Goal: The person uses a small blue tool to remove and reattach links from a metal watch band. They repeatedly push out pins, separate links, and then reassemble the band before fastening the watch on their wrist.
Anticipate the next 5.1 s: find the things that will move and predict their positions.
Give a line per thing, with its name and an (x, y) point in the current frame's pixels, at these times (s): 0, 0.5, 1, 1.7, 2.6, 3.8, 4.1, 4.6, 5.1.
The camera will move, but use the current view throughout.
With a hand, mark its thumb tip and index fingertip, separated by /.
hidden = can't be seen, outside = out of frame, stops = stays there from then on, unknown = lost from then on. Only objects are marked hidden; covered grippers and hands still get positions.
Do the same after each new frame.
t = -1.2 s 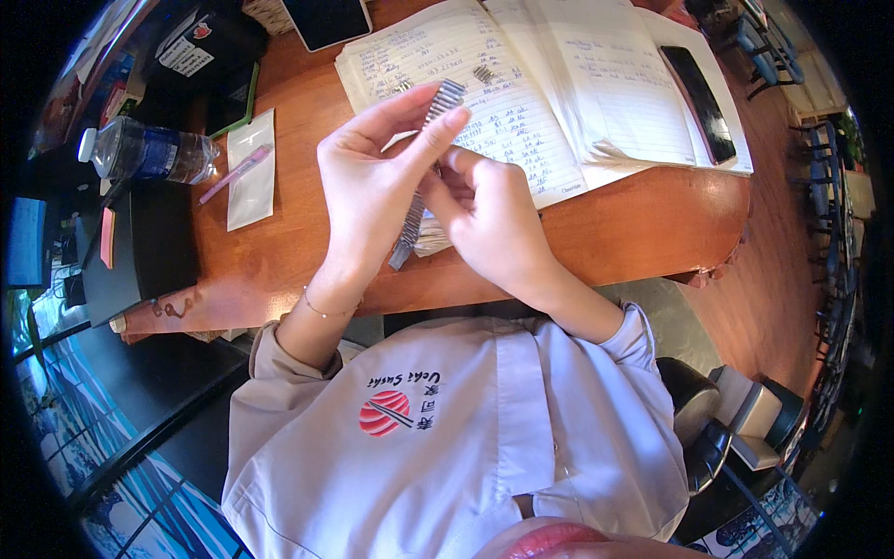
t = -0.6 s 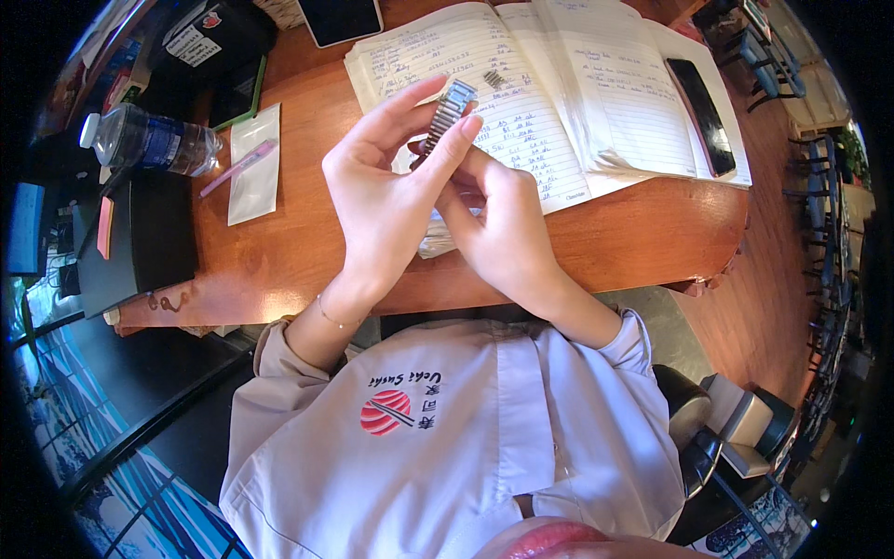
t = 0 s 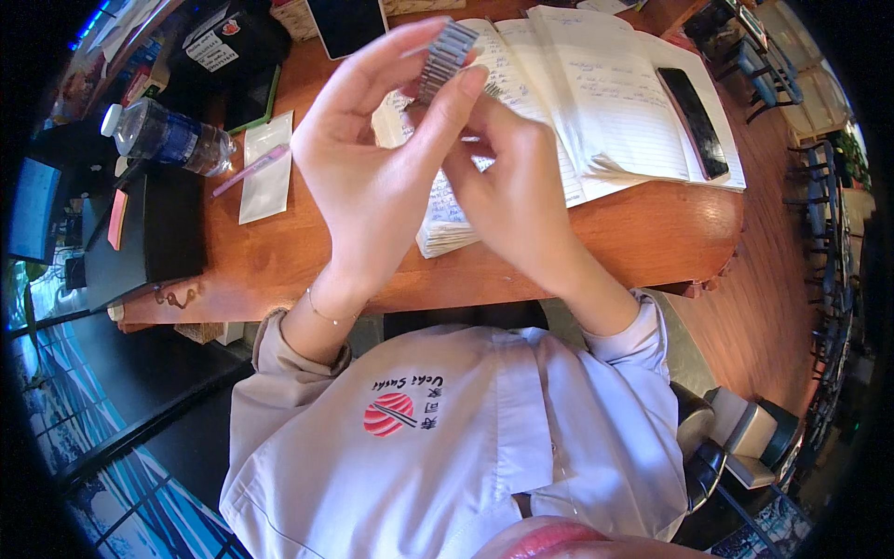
silver metal wristwatch: (441, 77) (487, 82) (500, 122) (458, 133) (408, 157) (466, 317) hidden hidden hidden
left hand: (470, 86)/(432, 26) (461, 105)/(427, 39) (437, 125)/(419, 54) (407, 99)/(461, 102) (509, 99)/(521, 106) (574, 274)/(600, 245) (589, 372)/(614, 348) (435, 275)/(456, 280) (436, 266)/(456, 268)
right hand: (433, 126)/(426, 103) (478, 103)/(480, 56) (513, 161)/(480, 105) (478, 162)/(452, 107) (427, 184)/(417, 131) (473, 236)/(447, 240) (453, 295)/(438, 307) (536, 310)/(493, 308) (624, 319)/(608, 307)

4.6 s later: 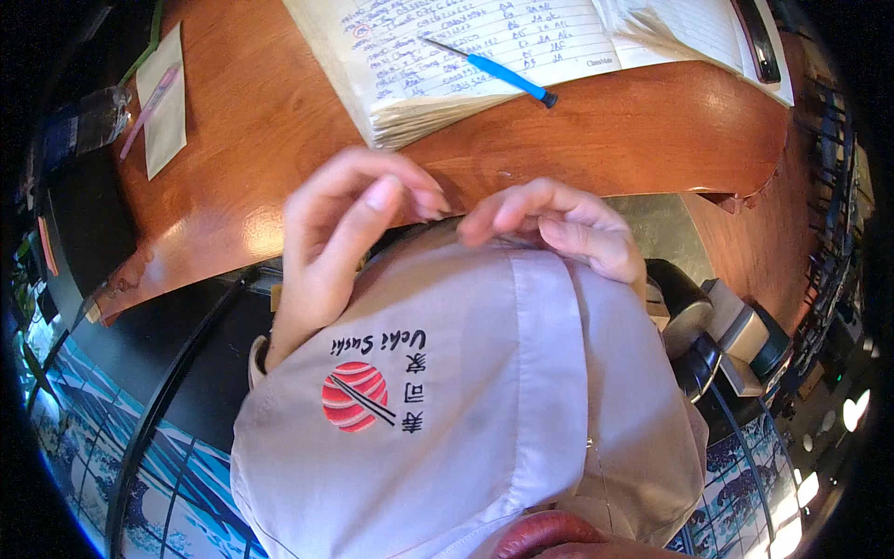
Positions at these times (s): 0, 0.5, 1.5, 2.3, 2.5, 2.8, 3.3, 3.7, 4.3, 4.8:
silver metal wristwatch: hidden hidden (503, 236) outside outside outside outside hidden outside (457, 340)
left hand: (388, 191)/(424, 189) (390, 173)/(425, 165) (493, 251)/(506, 224) outside outside outside unknown
right hand: (551, 232)/(485, 229) (652, 228)/(634, 210) (512, 244)/(513, 221) (608, 84)/(580, 95) outside unknown

